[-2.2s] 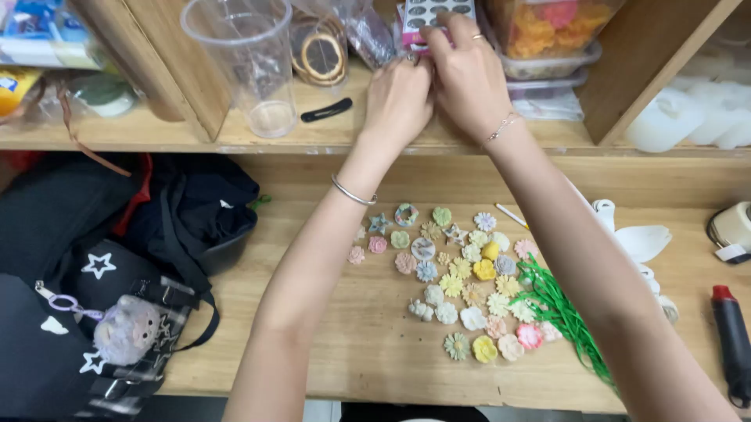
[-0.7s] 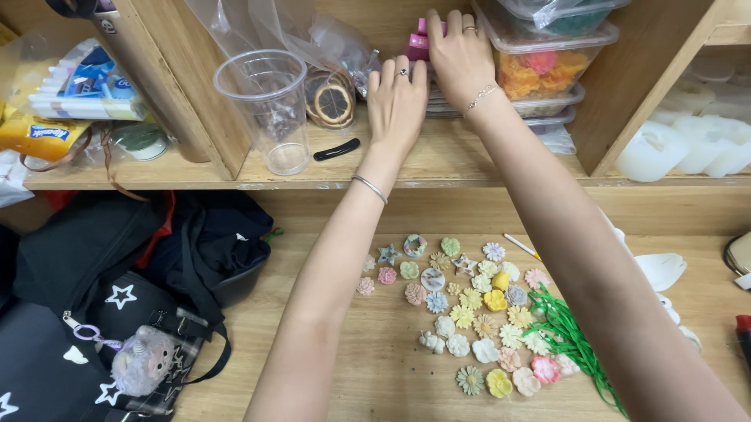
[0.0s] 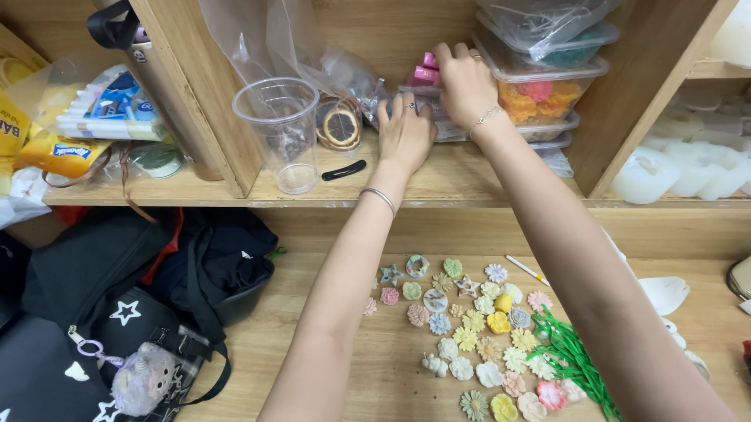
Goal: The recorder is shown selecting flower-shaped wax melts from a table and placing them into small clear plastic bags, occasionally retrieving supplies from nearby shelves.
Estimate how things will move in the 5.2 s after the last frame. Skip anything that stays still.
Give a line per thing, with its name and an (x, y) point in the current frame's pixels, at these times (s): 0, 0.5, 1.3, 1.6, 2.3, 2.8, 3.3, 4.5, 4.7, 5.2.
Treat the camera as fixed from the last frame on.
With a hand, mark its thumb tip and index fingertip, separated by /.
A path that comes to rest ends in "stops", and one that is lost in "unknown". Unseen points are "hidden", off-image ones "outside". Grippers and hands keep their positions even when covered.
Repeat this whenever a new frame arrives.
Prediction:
small clear bag with printed card: hidden hidden (412, 115) (434, 268) (437, 388) (416, 419) outside outside outside (399, 415)
left hand: (431, 125)/(424, 112) (436, 103)/(426, 98) (397, 126)/(396, 135) (401, 308)/(397, 317) (424, 385)/(429, 367) (402, 413)/(418, 408) (413, 399)/(408, 392) outside/(425, 393) outside/(427, 401) outside/(392, 379)
right hand: (442, 84)/(440, 55) (443, 80)/(443, 53) (434, 111)/(432, 89) (468, 157)/(456, 153) (485, 367)/(473, 358) (456, 383)/(453, 388) (425, 399)/(432, 385) outside outside outside/(498, 400)

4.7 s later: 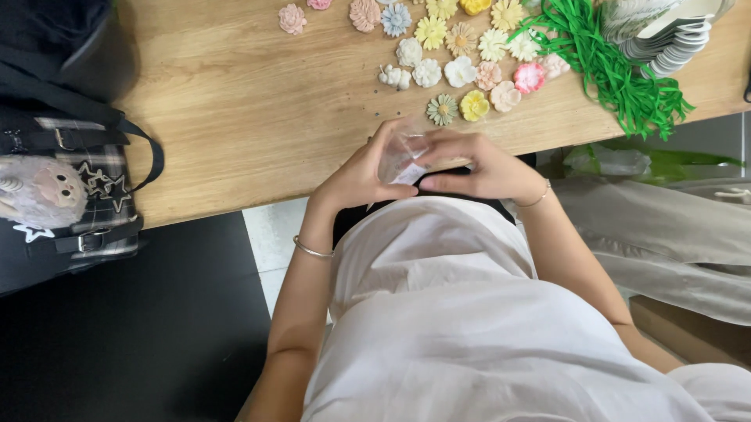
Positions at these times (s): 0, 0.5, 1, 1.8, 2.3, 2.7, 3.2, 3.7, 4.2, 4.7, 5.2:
small clear bag with printed card: (404, 158) (381, 144) (389, 148) (384, 151) (386, 154) (389, 155) (389, 149) (386, 135) (401, 139) (417, 131) (407, 125)
yellow cupped flower wax melt: (474, 105) (479, 110) (478, 105) (420, 67) (430, 62) (456, 55) (435, 70) (412, 120) (409, 131) (418, 144) (416, 118)
left hand: (415, 203)/(413, 121) (399, 165)/(366, 106) (403, 170)/(376, 110) (400, 175)/(371, 115) (401, 178)/(372, 116) (402, 181)/(377, 119) (401, 175)/(376, 110) (395, 164)/(371, 87) (401, 164)/(396, 91) (416, 159)/(423, 77) (400, 130)/(393, 111)
right hand: (427, 188)/(415, 169) (474, 134)/(491, 99) (465, 120)/(489, 90) (435, 108)/(433, 32) (451, 75)/(433, 52) (490, 51)/(436, 55) (455, 85)/(446, 67) (413, 151)/(413, 98) (415, 139)/(419, 107) (421, 132)/(418, 115) (439, 112)/(444, 107)

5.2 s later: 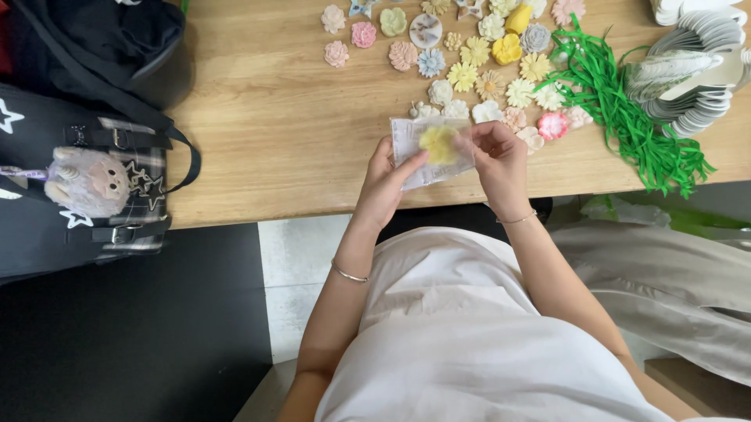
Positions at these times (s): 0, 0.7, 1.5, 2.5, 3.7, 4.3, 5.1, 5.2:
small clear bag with printed card: (429, 150) (420, 143) (421, 143) (440, 144) (444, 148) (445, 143) (383, 151) (352, 146)
yellow cupped flower wax melt: (439, 144) (407, 148) (410, 156) (441, 163) (452, 164) (453, 150) (391, 151) (355, 145)
left hand: (423, 153)/(418, 135) (417, 137)/(413, 123) (412, 143)/(402, 125) (420, 130)/(435, 125) (451, 182)/(445, 125) (436, 162)/(420, 125) (390, 160)/(374, 160) (346, 147)/(330, 144)
right hand: (461, 141)/(466, 137) (447, 167)/(448, 149) (466, 148)/(484, 120) (529, 89)/(534, 84) (473, 122)/(471, 120) (476, 125)/(466, 123) (473, 132)/(456, 136) (481, 138)/(468, 139)

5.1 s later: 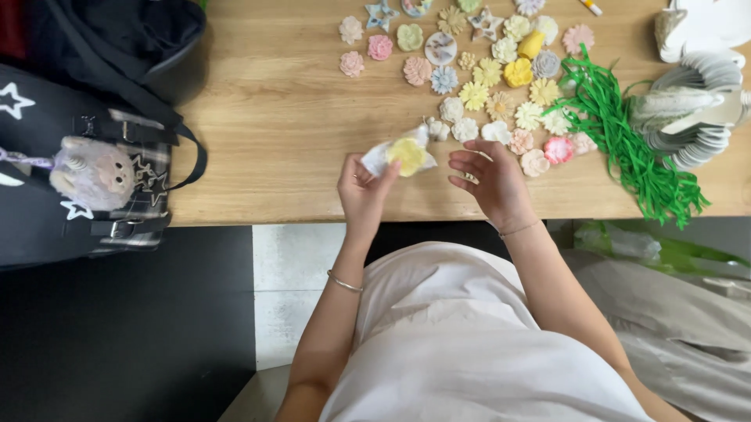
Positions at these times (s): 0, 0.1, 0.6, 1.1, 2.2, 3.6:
small clear bag with printed card: (398, 155) (365, 149) (298, 101) (320, 48) outside outside
yellow cupped flower wax melt: (406, 156) (370, 147) (305, 99) (328, 52) outside outside
left hand: (402, 165)/(386, 164) (358, 149)/(342, 145) (297, 98)/(285, 100) (318, 40)/(312, 43) outside outside
right hand: (485, 144)/(467, 147) (490, 151)/(478, 151) (478, 167)/(468, 168) (467, 165)/(457, 165) outside outside

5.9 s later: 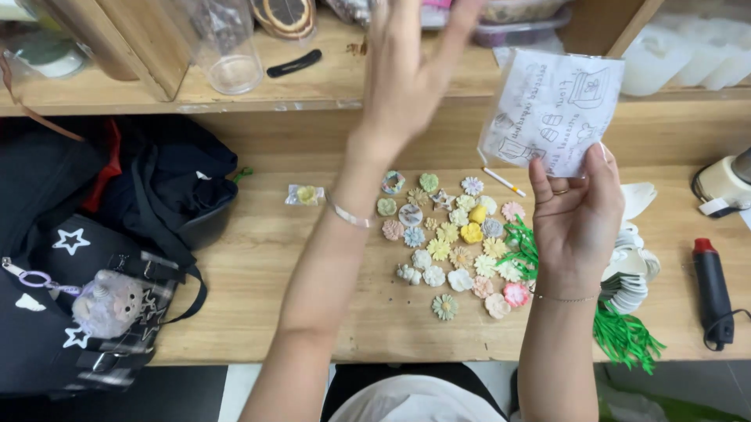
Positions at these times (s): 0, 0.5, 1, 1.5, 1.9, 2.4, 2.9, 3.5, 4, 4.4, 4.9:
small clear bag with printed card: (554, 113) (442, 242) (380, 307) (394, 296) (405, 335) (402, 351) (401, 354) (361, 318) (362, 324) stops
sage green daisy wax melt: (445, 306) (445, 306) (445, 306) (445, 306) (445, 306) (445, 306) (445, 306) (436, 317) (433, 308) (410, 257) (411, 258)
right hand: (601, 152)/(589, 141) (487, 261)/(495, 242) (387, 311)/(383, 281) (394, 323)/(389, 307) (398, 351)/(393, 341) (417, 352)/(402, 348) (404, 364)/(394, 345) (438, 326)/(456, 312) (428, 318)/(445, 302) (419, 270)/(425, 246) (421, 256)/(429, 248)

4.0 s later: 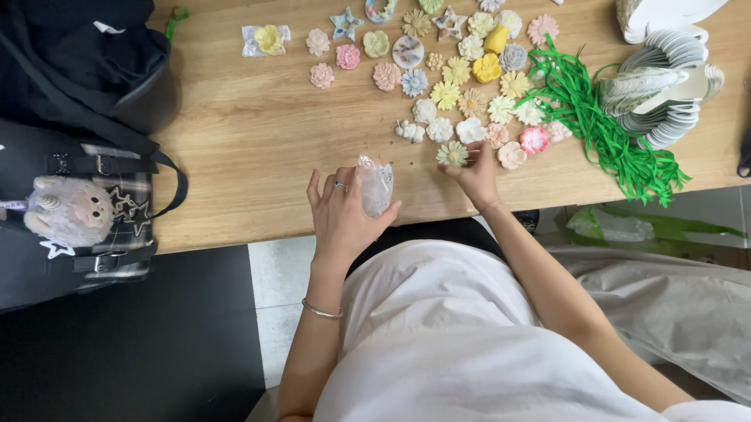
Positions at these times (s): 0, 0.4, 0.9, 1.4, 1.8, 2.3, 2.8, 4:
sage green daisy wax melt: (452, 155) (433, 97) (436, 99) (449, 74) (457, 81) (458, 64) (445, 93) (442, 99)
right hand: (447, 166)/(467, 147) (445, 114)/(454, 79) (450, 94)/(461, 80) (483, 79)/(460, 48) (502, 73)/(436, 79) (496, 64)/(432, 75) (462, 90)/(439, 84) (481, 97)/(432, 82)

